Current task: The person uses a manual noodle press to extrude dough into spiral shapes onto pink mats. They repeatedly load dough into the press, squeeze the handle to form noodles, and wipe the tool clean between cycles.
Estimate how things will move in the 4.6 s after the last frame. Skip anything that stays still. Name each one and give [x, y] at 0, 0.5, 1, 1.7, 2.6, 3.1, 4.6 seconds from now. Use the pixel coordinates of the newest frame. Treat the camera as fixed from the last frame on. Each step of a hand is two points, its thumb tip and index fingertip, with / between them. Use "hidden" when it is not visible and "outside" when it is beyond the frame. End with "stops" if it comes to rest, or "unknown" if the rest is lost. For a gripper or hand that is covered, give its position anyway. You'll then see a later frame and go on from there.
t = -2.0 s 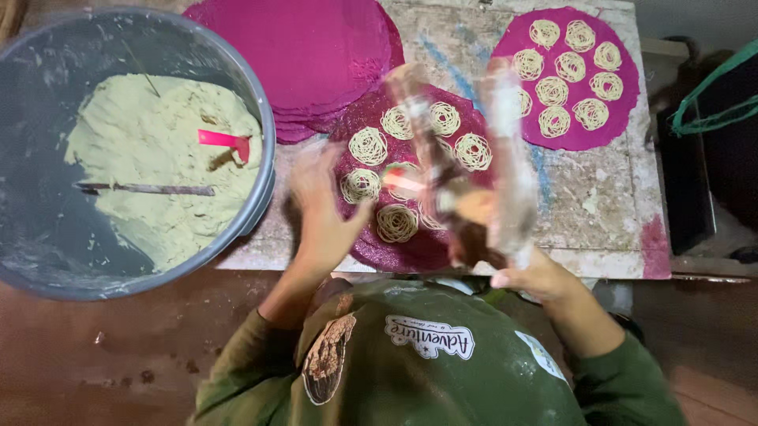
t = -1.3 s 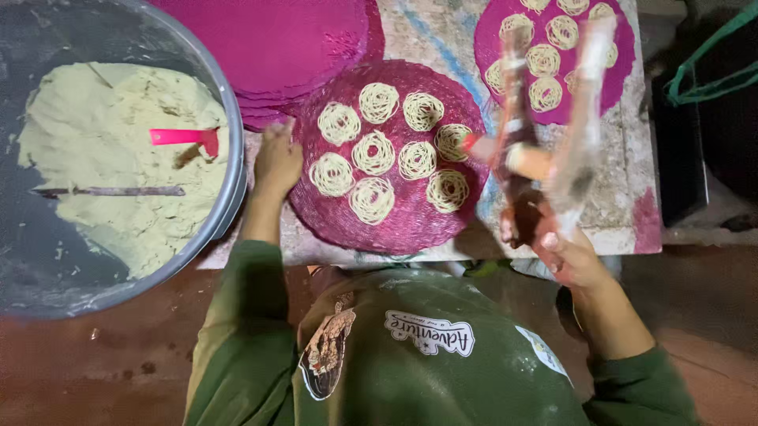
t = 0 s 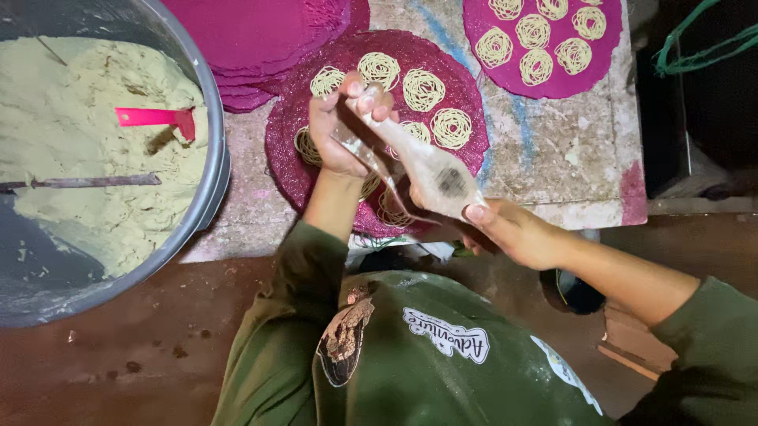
wooden noodle press: [426, 178] [443, 167] [503, 138] [535, 198] [579, 178] stops
dark red round mesh mat: [377, 130] [377, 130] [377, 130] [383, 145] [375, 144] [371, 149] outside
pink round mesh mat: [255, 26] [255, 26] [255, 26] [255, 26] [255, 26] [255, 26] outside
left hand: [334, 96]/[351, 99] [365, 94]/[395, 102] [355, 200]/[349, 158] [276, 185]/[265, 166] [278, 168]/[270, 162] [276, 172]/[270, 168] [320, 31]/outside
right hand: [476, 206]/[473, 243] [490, 198]/[482, 222] [517, 197]/[492, 205] [516, 232]/[559, 215] [461, 101]/[472, 88] [452, 104]/[466, 96] outside

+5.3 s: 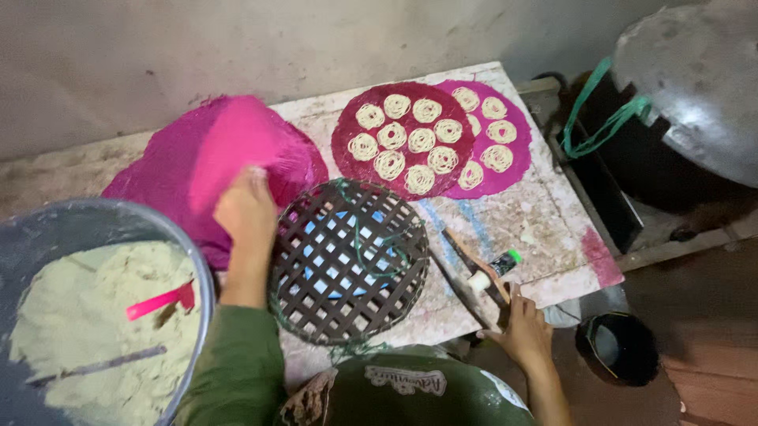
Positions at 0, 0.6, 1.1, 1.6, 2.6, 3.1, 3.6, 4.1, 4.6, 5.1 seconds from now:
wooden noodle press: [480, 282] [468, 277] [323, 300] [276, 300] [295, 275] [315, 251] [336, 246] [270, 294] [256, 292] [259, 284]
pink round mesh mat: [243, 154] [340, 249] [329, 253] [329, 253] [329, 253] [329, 253] [344, 267] [338, 262] stops
left hand: [260, 173]/[255, 174] [382, 293]/[376, 292] [257, 241]/[316, 216] [219, 262]/[244, 262] [262, 245]/[294, 242] [299, 318]/[299, 298] [309, 328]/[262, 312] [214, 260]/[242, 264] [204, 259]/[233, 264] [219, 255]/[243, 254]
right hand: [482, 336]/[518, 285] [486, 319]/[517, 280] [432, 305]/[412, 322] [366, 289]/[398, 314] [363, 276]/[388, 291] [386, 255]/[399, 272] [412, 252]/[417, 277] [362, 277]/[391, 298] [344, 279]/[361, 279] [344, 269]/[365, 273]

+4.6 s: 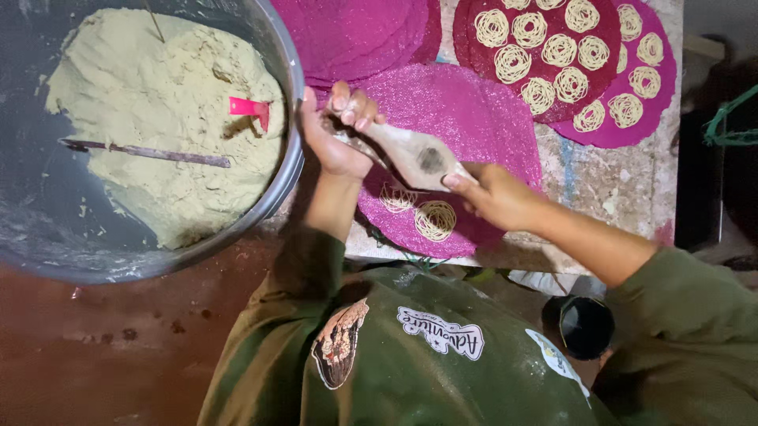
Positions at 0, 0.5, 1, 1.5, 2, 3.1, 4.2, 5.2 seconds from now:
wooden noodle press: [415, 157] [416, 148] [440, 126] [408, 111] [397, 101] [415, 65] [397, 204] [180, 167]
left hand: [305, 91]/[337, 112] [313, 94]/[345, 105] [365, 182]/[363, 149] [316, 46]/[337, 68] [314, 37]/[326, 62] [366, 98]/[358, 77] [411, 211]/[442, 169] [168, 221]/[180, 218]
right hand: [449, 180]/[451, 186] [452, 169]/[462, 182] [470, 156]/[467, 166] [441, 125]/[444, 143] [429, 116]/[435, 122] [446, 93]/[447, 116] [469, 244]/[479, 197] [237, 102]/[208, 100]

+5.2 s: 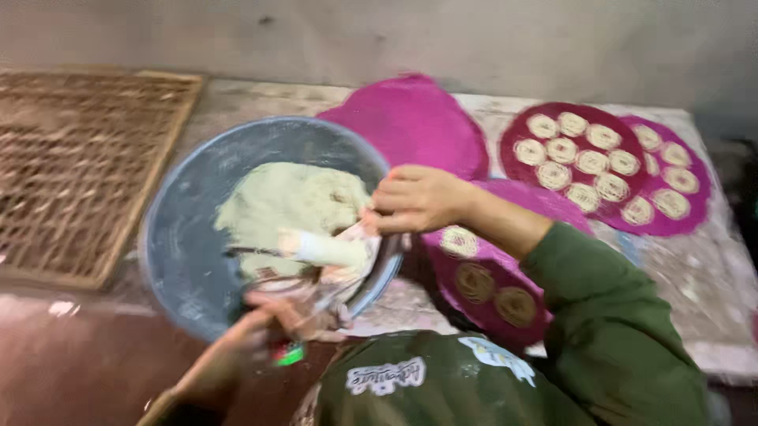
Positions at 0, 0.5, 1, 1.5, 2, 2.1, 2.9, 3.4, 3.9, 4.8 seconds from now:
wooden noodle press: [322, 266] [202, 249] [239, 248] [208, 262] [175, 265] [175, 267] [190, 246] [256, 244] [249, 241] [245, 241]
long dough knife: [255, 251] [255, 251] [255, 251] [255, 251] [260, 207] [260, 204] [314, 238] [291, 216] [294, 217] [293, 225]
left hand: [294, 313]/[302, 311] [228, 261]/[209, 253] [261, 284]/[261, 275] [231, 273]/[224, 268] [210, 266]/[184, 261] [209, 265]/[181, 259] [215, 245]/[165, 229] [281, 254]/[262, 225] [261, 255]/[241, 224] [271, 252]/[253, 222]
right hand: [379, 217]/[365, 217] [308, 241]/[298, 233] [280, 217]/[257, 213] [281, 217]/[262, 199] [295, 227]/[295, 225] [289, 233]/[289, 230] [342, 228]/[323, 231] [291, 242]/[288, 236] [292, 227]/[287, 224] [286, 243]/[280, 236]

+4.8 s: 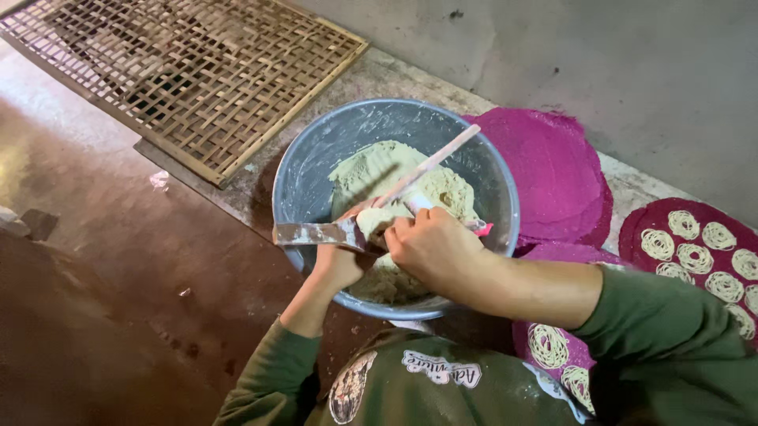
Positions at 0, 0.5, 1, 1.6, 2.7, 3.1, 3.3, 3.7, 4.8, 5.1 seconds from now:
wooden noodle press: [370, 222] [348, 216] [346, 221] [319, 197] [399, 218] [433, 304] [473, 363] [604, 341] outside outside
pink round mesh mat: [568, 331] [568, 331] [568, 331] [568, 331] [568, 331] [568, 331] [568, 331] [568, 331] [600, 369] [641, 380]
long dough knife: [426, 231] [426, 203] [429, 197] [375, 202] [361, 255] [357, 271] stops
left hand: [388, 243]/[385, 208] [366, 224]/[355, 198] [348, 232]/[332, 190] [338, 209]/[311, 182] [378, 273]/[390, 239] [432, 324]/[429, 290] [493, 359]/[500, 339] [554, 338]/[543, 327] [522, 386]/[502, 338] [556, 317]/[606, 313]
right hand: [412, 244]/[410, 236] [430, 213]/[424, 212] [454, 214]/[440, 208] [412, 223]/[390, 202] [432, 200]/[443, 132] [515, 340]/[497, 300] [496, 403]/[492, 373] outside/[593, 394] outside outside

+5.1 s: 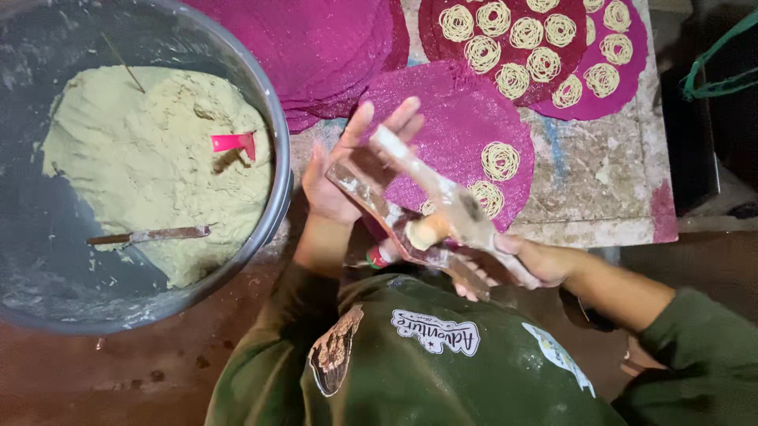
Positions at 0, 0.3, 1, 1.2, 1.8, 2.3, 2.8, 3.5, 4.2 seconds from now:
wooden noodle press: [432, 217] [453, 196] [427, 173] [411, 172] [428, 154] [446, 138] [477, 157] [459, 149] [474, 122]
left hand: [312, 158]/[361, 120] [351, 151]/[363, 128] [320, 120]/[344, 114] [310, 110]/[327, 110] [358, 121]/[384, 135] [365, 188]/[369, 157] [395, 95]/[409, 88] [377, 87]/[391, 90] [419, 136]/[425, 130]
right hand: [502, 234]/[457, 274] [514, 204]/[481, 239] [477, 185]/[477, 221] [461, 194]/[461, 225] [474, 174]/[466, 206] [492, 165]/[471, 190] [525, 176]/[513, 217] [498, 170]/[505, 210] [508, 149]/[507, 176]

